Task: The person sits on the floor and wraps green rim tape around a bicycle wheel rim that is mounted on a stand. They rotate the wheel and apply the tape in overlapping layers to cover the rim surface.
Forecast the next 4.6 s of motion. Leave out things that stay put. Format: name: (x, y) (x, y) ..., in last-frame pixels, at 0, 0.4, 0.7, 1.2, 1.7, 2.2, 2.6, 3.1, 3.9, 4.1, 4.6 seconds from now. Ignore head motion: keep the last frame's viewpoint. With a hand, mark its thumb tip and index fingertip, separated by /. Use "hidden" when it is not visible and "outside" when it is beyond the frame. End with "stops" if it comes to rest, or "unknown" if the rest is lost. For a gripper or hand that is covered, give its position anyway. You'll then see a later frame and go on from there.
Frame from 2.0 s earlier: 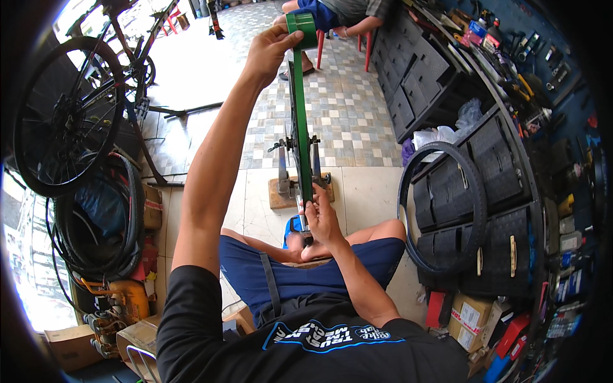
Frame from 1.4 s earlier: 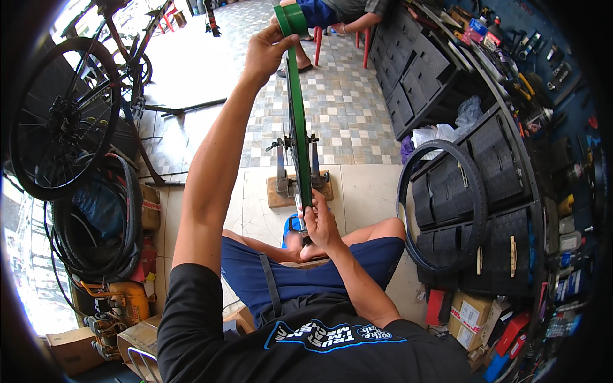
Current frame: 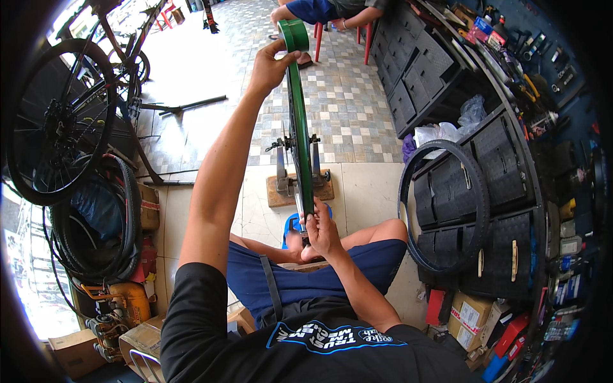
green tape roll: (293, 35) (293, 40) (297, 40) (299, 39) (297, 39) (309, 73) (308, 95) (304, 57) (305, 18) (298, 13) (301, 10)
left hand: (299, 54)/(295, 45) (299, 59)/(289, 50) (298, 59)/(294, 57) (298, 55)/(293, 53) (301, 58)/(295, 55) (304, 101)/(302, 91) (302, 125)/(299, 110) (309, 49)/(315, 49) (309, 37)/(306, 26) (302, 33)/(300, 23) (299, 26)/(300, 14)
right hand: (308, 217)/(310, 198) (309, 217)/(311, 198) (301, 202)/(322, 168) (279, 201)/(303, 152) (299, 263)/(310, 233) (311, 157)/(320, 133) (302, 154)/(302, 145) (306, 186)/(304, 179) (307, 201)/(305, 192) stops

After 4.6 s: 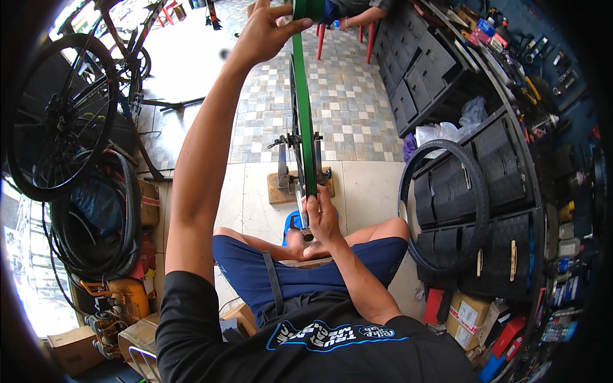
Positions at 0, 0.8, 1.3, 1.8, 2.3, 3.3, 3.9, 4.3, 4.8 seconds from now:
green tape roll: (308, 9) (308, 22) (303, 30) (300, 33) (302, 39) stops
left hand: (306, 24)/(306, 12) (310, 42)/(307, 31) (307, 47)/(303, 36) (305, 51)/(302, 41) (307, 56)/(301, 48) (307, 58)/(304, 60) (308, 57)/(299, 55) stops
right hand: (309, 197)/(306, 189) (309, 202)/(307, 192) (308, 202)/(307, 192) (309, 202)/(305, 194) (309, 202)/(306, 194) (309, 182)/(324, 150) (272, 155)/(307, 105) (286, 235)/(314, 182) (299, 249)/(310, 209)

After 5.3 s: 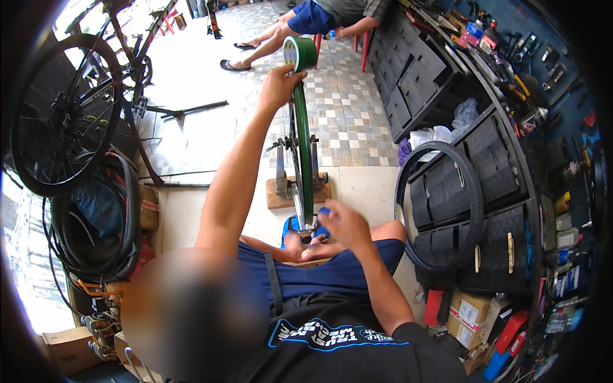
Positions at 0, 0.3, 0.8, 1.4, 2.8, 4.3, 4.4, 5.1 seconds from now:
green tape roll: (300, 54) (307, 71) (304, 75) (304, 80) (313, 25) (301, 37) (301, 37) (299, 43)
left hand: (305, 75)/(298, 71) (310, 97)/(303, 90) (307, 102)/(304, 93) (306, 106)/(304, 97) (306, 18)/(314, 16) (304, 50)/(302, 44) (305, 50)/(303, 44) (303, 56)/(299, 50)
right hand: (320, 219)/(327, 207) (294, 184)/(311, 149) (278, 157)/(305, 121) (289, 199)/(310, 166) (305, 174)/(304, 166) (306, 190)/(305, 183) stops

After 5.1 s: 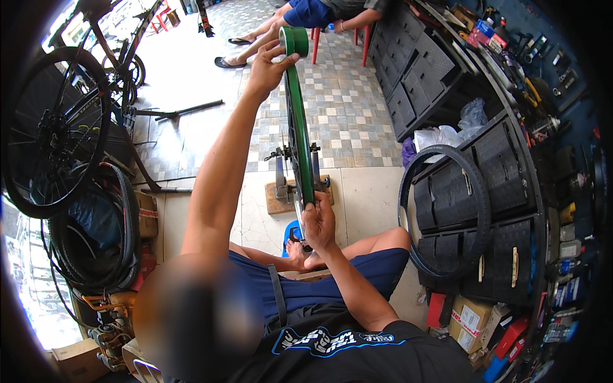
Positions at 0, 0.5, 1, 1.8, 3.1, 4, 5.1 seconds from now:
green tape roll: (294, 42) (294, 46) (293, 45) (296, 49) (297, 51) (313, 122) (316, 46)
bicycle wheel with bare rim: (299, 148) (299, 149) (301, 150) (299, 153) (301, 154) (301, 167) (302, 152)
left hand: (298, 58)/(293, 50) (299, 65)/(292, 56) (300, 61)/(296, 60) (300, 66)/(296, 67) (299, 74)/(294, 70) (312, 155)/(311, 141) (308, 31)/(317, 34)
right hand: (306, 205)/(305, 198) (306, 206)/(305, 197) (307, 213)/(315, 191) (270, 148)/(301, 110) (313, 262)/(324, 242) (303, 164)/(300, 159) (305, 189)/(303, 184)

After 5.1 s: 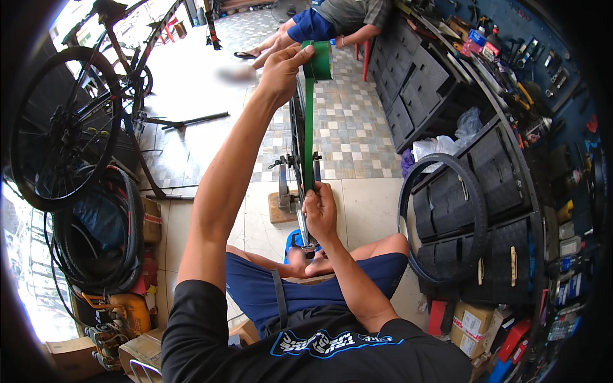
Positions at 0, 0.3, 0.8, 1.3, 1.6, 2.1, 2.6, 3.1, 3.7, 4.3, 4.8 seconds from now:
green tape roll: (317, 60) (296, 40) (320, 30) (308, 31) (304, 33) (298, 42) (298, 50) (298, 56) stops
left hand: (311, 46)/(318, 49) (290, 38)/(297, 39) (312, 34)/(322, 33) (305, 40)/(310, 35) (301, 43)/(303, 39) (301, 52)/(298, 49) (302, 60)/(299, 56) (302, 65)/(300, 61) (302, 69)/(300, 65) (301, 74)/(296, 72) (305, 72)/(301, 74)
right hand: (307, 193)/(305, 188) (308, 196)/(306, 192) (307, 206)/(306, 202) (307, 207)/(305, 204) (308, 208)/(305, 205) (307, 209)/(305, 206) (307, 211)/(305, 208) (307, 212)/(305, 208) (308, 212)/(308, 209) (308, 213)/(308, 207) (293, 223)/(308, 191)

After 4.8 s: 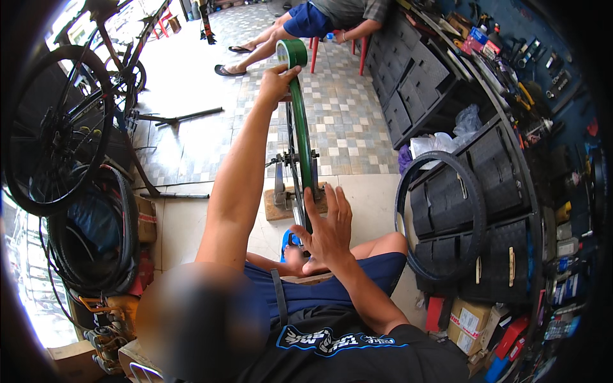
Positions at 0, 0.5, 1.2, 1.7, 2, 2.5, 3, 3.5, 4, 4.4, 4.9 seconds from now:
green tape roll: (292, 54) (298, 60) (296, 57) (305, 102) (308, 125) (309, 105) (305, 45) (293, 36) (303, 24) (317, 17) (297, 24)
left hand: (302, 68)/(298, 69) (305, 78)/(301, 79) (305, 75)/(299, 75) (307, 134)/(303, 119) (307, 159)/(308, 142) (303, 101)/(311, 95) (305, 44)/(306, 38) (300, 53)/(295, 44) (310, 46)/(308, 34) (316, 34)/(315, 17) (304, 45)/(300, 34)
right hand: (291, 225)/(306, 192) (269, 120)/(300, 92) (306, 281)/(315, 262) (308, 156)/(314, 136) (303, 162)/(302, 150) (305, 185)/(305, 169) (307, 209)/(305, 193) stops

